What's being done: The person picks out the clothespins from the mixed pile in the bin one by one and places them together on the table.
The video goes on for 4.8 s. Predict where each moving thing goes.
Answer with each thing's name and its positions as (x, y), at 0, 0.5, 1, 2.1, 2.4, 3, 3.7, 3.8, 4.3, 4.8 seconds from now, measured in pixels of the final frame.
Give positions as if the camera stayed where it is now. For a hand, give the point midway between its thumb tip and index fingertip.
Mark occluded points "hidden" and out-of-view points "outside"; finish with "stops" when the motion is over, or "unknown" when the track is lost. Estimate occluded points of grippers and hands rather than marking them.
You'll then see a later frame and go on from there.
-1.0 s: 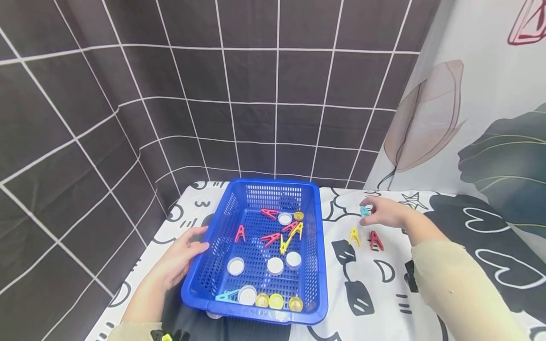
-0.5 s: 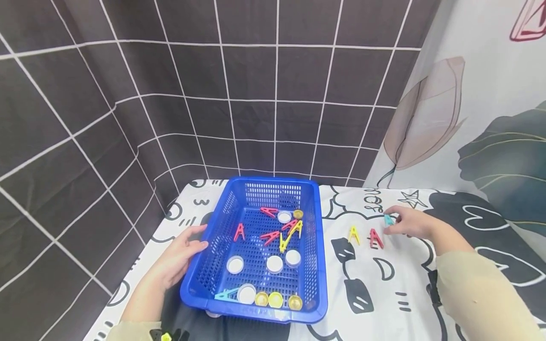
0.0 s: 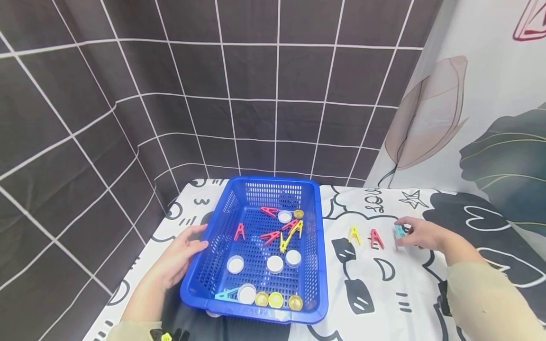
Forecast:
right hand: (401, 234) (398, 237) (397, 239) (374, 221) (359, 215) (334, 206) (310, 204) (307, 205) (295, 205) (282, 210)

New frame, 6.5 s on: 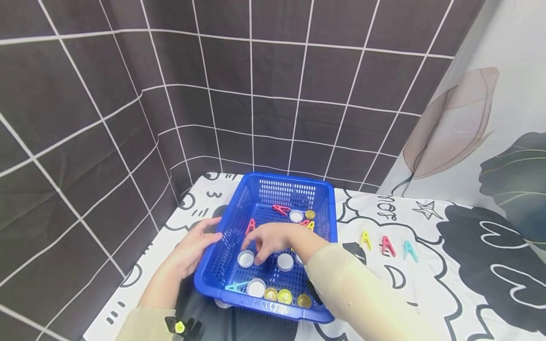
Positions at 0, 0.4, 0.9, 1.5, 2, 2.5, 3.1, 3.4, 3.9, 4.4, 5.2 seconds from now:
right hand: (252, 259) (250, 271) (248, 283) (246, 285) (242, 289) stops

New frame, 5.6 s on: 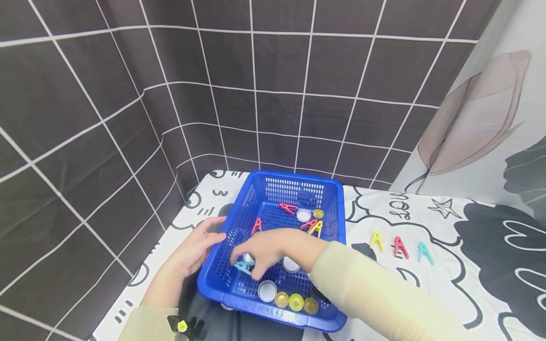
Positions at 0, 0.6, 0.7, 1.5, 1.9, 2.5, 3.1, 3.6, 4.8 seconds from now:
light blue clothespin: (244, 267) (278, 229) (288, 223) (366, 207) (402, 214) (438, 228) (446, 243) (445, 251) (449, 254)
right hand: (246, 274) (278, 233) (288, 227) (368, 211) (403, 217) (439, 229) (448, 243) (448, 251) (453, 251)

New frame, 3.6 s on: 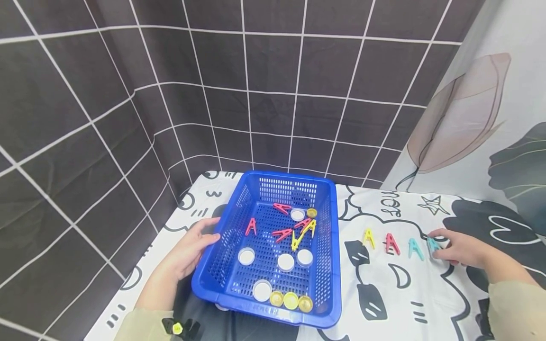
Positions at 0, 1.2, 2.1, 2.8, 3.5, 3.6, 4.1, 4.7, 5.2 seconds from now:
right hand: (437, 246) (442, 246) (436, 232) (402, 214) (364, 202) (360, 201) (348, 199) (331, 197) (327, 196)

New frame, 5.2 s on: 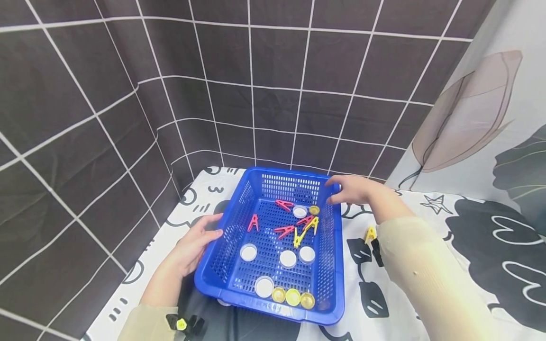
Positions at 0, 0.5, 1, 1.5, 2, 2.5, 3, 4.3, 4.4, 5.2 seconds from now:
right hand: (331, 194) (322, 193) (308, 195) (297, 195) (284, 198) (276, 209) (272, 218) (256, 224) stops

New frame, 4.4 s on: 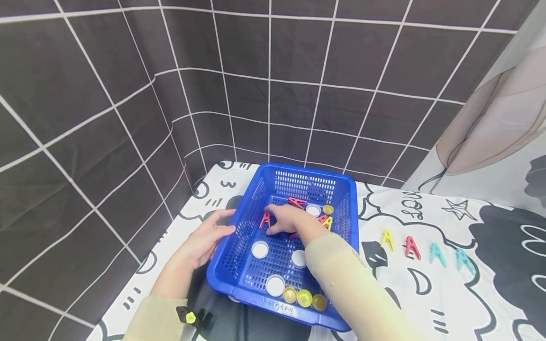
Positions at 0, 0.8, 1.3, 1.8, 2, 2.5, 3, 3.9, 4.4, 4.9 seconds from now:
red clothespin: (265, 220) (268, 223) (268, 224) (271, 217) (275, 214) (287, 198) (303, 184) (367, 187) (389, 205) (391, 226)
right hand: (268, 222) (271, 225) (272, 225) (274, 220) (279, 216) (290, 200) (308, 186) (373, 191) (394, 209) (397, 231)

